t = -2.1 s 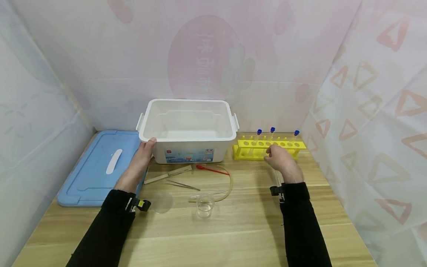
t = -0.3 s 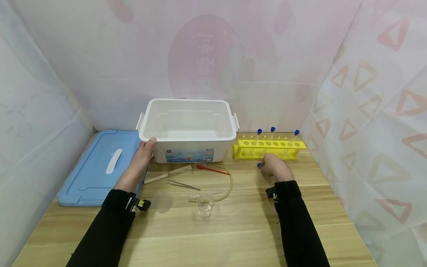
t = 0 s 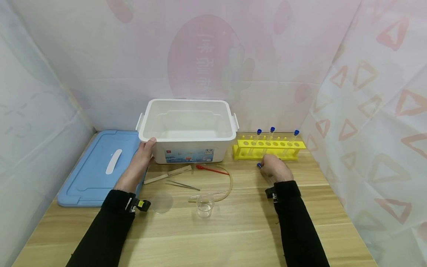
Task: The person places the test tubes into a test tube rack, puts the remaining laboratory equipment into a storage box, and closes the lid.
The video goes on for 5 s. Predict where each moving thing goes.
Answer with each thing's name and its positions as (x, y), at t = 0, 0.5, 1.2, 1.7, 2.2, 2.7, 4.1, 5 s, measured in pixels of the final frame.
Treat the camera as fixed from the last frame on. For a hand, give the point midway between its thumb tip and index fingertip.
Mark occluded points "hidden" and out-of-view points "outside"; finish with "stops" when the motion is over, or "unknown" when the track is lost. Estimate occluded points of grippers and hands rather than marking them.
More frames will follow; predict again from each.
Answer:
clear test tube with blue cap: (266, 177) (265, 175) (267, 160) (272, 148) (281, 139) (285, 135) (281, 140) (277, 142)
right hand: (256, 171) (253, 165) (257, 150) (264, 137) (275, 127) (282, 123) (278, 130) (278, 132)

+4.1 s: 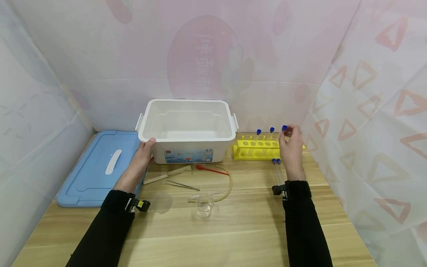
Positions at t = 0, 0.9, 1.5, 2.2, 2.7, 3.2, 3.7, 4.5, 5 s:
right hand: (277, 130) (278, 132) (276, 136) (272, 151) (269, 158) (266, 162) (266, 162) (265, 165) (260, 166)

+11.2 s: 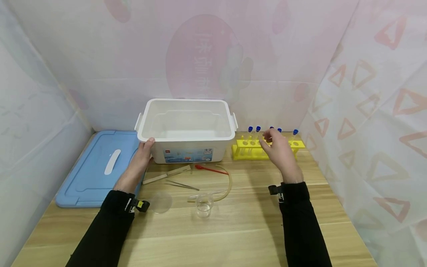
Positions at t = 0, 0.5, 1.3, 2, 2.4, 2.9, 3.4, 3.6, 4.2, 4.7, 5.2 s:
clear test tube with blue cap: (281, 172) (281, 172) (281, 172) (281, 173) (280, 174) (280, 173) (282, 161) (283, 156) (287, 144) (290, 135) (291, 135)
right hand: (256, 139) (261, 147) (271, 159) (272, 164) (270, 164) (268, 162) (272, 151) (274, 144) (282, 130) (286, 123) (289, 125)

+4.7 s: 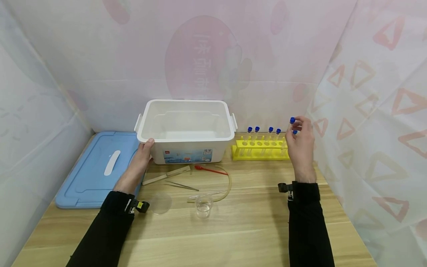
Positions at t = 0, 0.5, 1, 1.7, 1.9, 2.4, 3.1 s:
clear test tube with blue cap: (289, 136) (290, 136) (288, 138) (285, 141) stops
right hand: (286, 123) (288, 125) (286, 128) (282, 133) (282, 134) (285, 129) (248, 129)

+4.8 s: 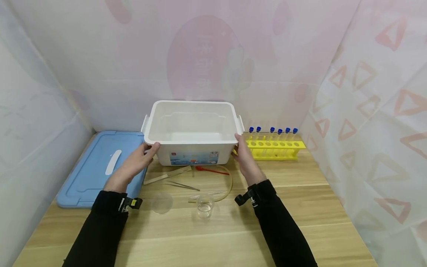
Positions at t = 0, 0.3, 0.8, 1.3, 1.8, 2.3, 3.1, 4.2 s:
small clear glass beaker: (204, 206) (204, 206) (204, 206) (204, 206) (204, 206) (203, 205) (188, 157) (171, 126)
left hand: (152, 142) (156, 154) (173, 170) (198, 190) (207, 202) (204, 205) (188, 157) (172, 127)

